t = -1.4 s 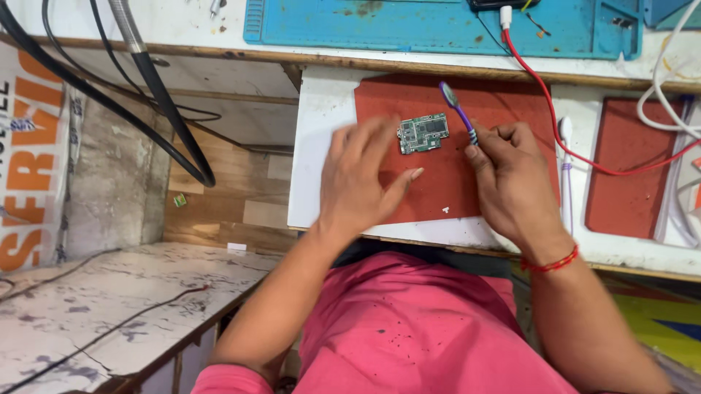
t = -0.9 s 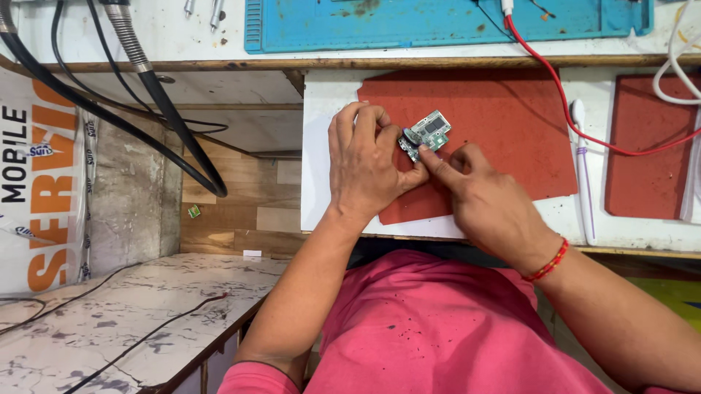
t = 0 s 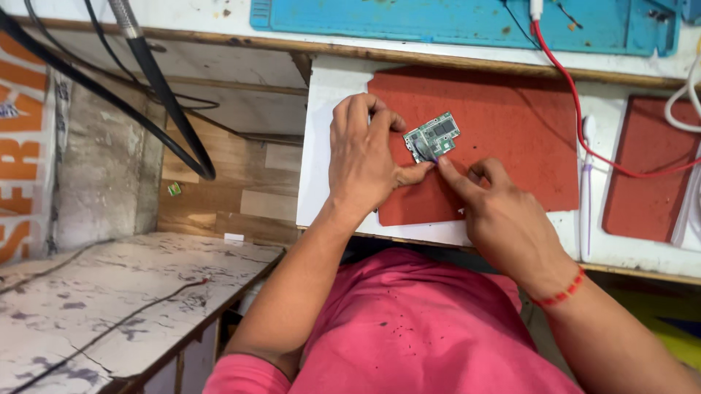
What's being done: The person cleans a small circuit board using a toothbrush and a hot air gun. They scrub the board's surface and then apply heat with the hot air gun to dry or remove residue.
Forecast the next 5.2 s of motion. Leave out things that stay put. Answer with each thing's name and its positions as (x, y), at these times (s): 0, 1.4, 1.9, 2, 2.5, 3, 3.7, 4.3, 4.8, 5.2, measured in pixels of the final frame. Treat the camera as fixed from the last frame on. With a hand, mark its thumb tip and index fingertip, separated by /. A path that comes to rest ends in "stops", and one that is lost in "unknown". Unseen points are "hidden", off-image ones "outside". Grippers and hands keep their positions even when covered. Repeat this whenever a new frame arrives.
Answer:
small green circuit board: (432, 138) (416, 139) (423, 138) (421, 140) (421, 142) (425, 136) (419, 135) (419, 135) (424, 127) (422, 126)
purple toothbrush: (436, 160) (432, 147) (427, 154) (444, 133) (448, 130) (433, 149) (436, 125) (441, 120) (434, 138) (429, 140)
right hand: (468, 193)/(437, 150) (461, 182)/(440, 144) (472, 181)/(439, 148) (474, 173)/(447, 136) (475, 176)/(448, 138) (465, 187)/(438, 153) (469, 169)/(437, 131) (473, 167)/(441, 126) (481, 176)/(446, 138) (471, 174)/(436, 135)

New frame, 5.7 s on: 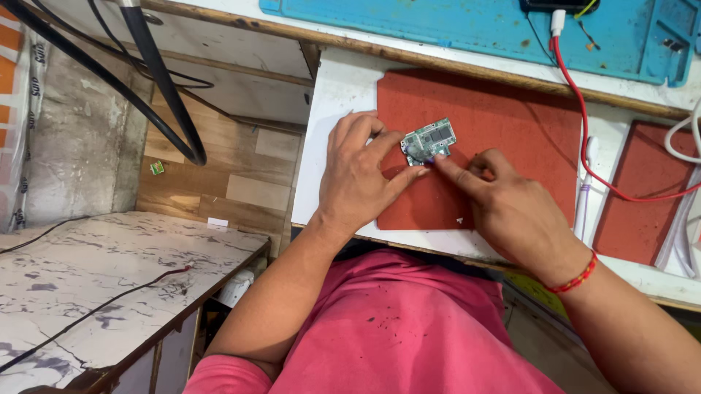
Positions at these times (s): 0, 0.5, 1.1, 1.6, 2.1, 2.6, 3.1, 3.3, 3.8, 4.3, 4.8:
purple toothbrush: (432, 159) (444, 142) (447, 151) (454, 137) (427, 143) (434, 168) (441, 142) (462, 135) (446, 152) (439, 156) (428, 167)
right hand: (491, 191)/(448, 149) (475, 189)/(445, 145) (482, 185)/(454, 146) (481, 185)/(450, 142) (464, 190)/(432, 151) (487, 199)/(447, 159) (481, 195)/(444, 156) (482, 184)/(454, 146) (476, 193)/(445, 148) (476, 195)/(445, 154) (474, 199)/(441, 157)

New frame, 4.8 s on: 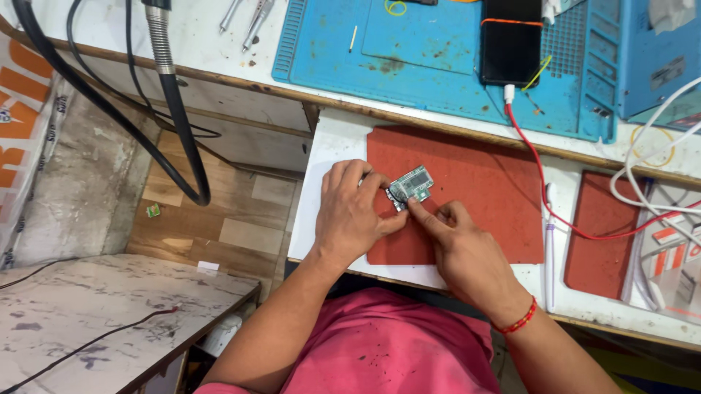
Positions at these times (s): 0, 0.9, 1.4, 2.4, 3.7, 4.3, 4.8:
purple toothbrush: (409, 201) (407, 196) (415, 205) (420, 195) (423, 184) (408, 192) (417, 179)
right hand: (449, 229)/(419, 193) (448, 224)/(419, 188) (447, 231)/(415, 198) (444, 223)/(417, 191) (450, 219)/(424, 183) stops

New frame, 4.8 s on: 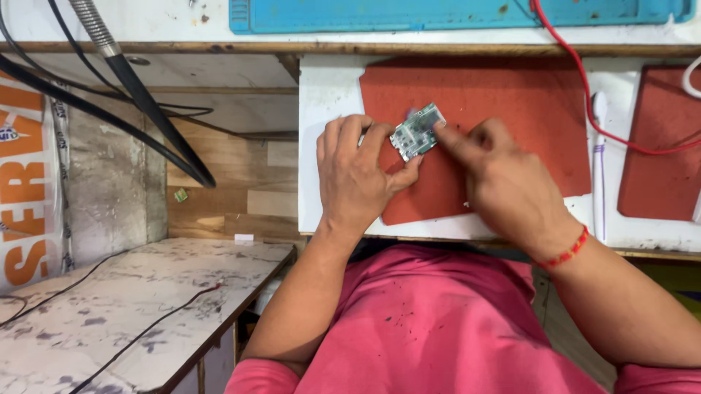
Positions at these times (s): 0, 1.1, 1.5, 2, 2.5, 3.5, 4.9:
purple toothbrush: (432, 127) (446, 166) (440, 166) (435, 116) (439, 116) (420, 144) (427, 141)
right hand: (473, 166)/(438, 125) (482, 203)/(449, 157) (473, 186)/(440, 144) (468, 150)/(440, 116) (471, 163)/(433, 123) (467, 176)/(427, 144) (473, 180)/(433, 141)

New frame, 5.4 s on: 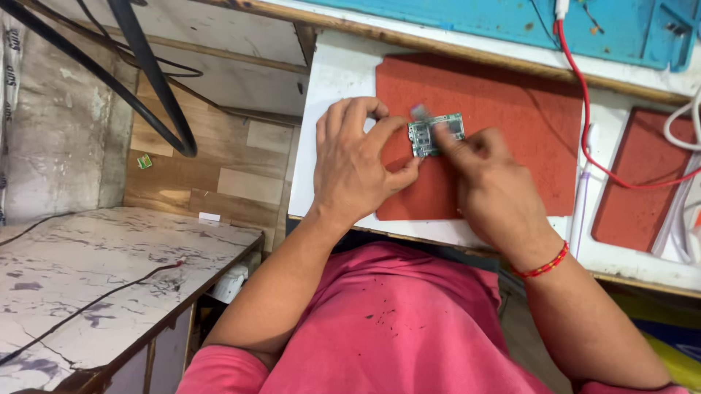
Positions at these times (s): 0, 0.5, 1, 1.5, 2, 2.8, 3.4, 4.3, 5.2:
purple toothbrush: (433, 127) (423, 151) (428, 154) (450, 134) (451, 145) (462, 134) (460, 126) (448, 146) (463, 156)
left hand: (412, 164)/(400, 125) (412, 159)/(397, 122) (422, 162)/(409, 120) (419, 156)/(407, 120) (427, 162)/(408, 128) (425, 160)/(409, 129) stops
right hand: (462, 171)/(435, 131) (466, 193)/(434, 148) (471, 187)/(443, 144) (475, 185)/(453, 141) (490, 177)/(461, 134) (490, 168)/(466, 126) (483, 166)/(460, 124) (486, 187)/(456, 142) (490, 193)/(466, 150)

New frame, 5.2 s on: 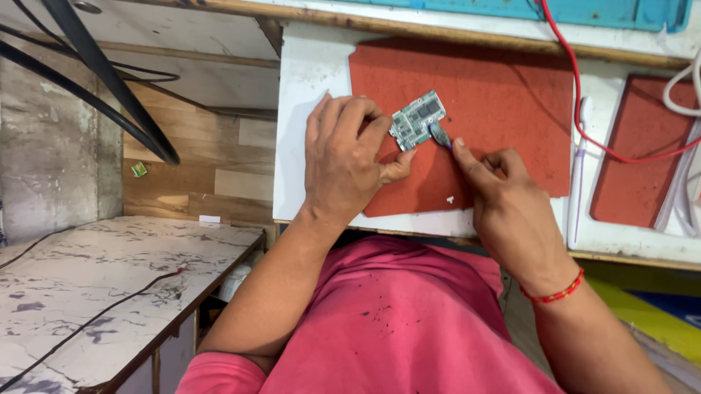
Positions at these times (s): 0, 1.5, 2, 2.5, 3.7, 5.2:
purple toothbrush: (449, 146) (416, 122) (414, 140) (418, 136) (403, 131) (419, 116)
left hand: (406, 153)/(390, 125) (404, 152)/(381, 120) (406, 153)/(377, 103) (405, 152)/(385, 120) (405, 156)/(379, 110) (404, 153)/(380, 123)
right hand: (480, 182)/(452, 140) (456, 154)/(425, 118) (456, 185)/(421, 141) (468, 168)/(428, 124) (451, 170)/(415, 130) (459, 149)/(430, 113)

